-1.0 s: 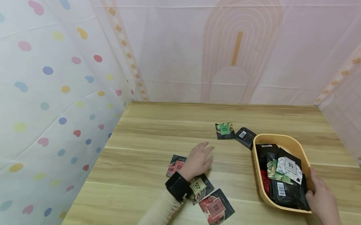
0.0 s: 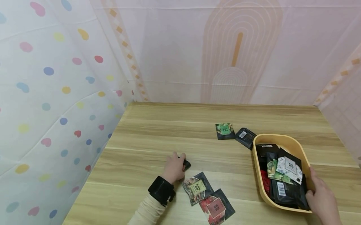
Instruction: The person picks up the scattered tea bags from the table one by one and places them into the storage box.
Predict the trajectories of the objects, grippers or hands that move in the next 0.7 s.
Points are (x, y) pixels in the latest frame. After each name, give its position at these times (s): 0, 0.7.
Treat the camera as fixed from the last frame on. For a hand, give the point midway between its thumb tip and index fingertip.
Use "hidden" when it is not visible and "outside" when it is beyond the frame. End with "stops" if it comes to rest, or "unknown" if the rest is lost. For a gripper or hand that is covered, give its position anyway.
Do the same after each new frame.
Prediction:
black tea bag with salmon-pink label: (184, 165) (192, 157)
left hand: (175, 165) (187, 157)

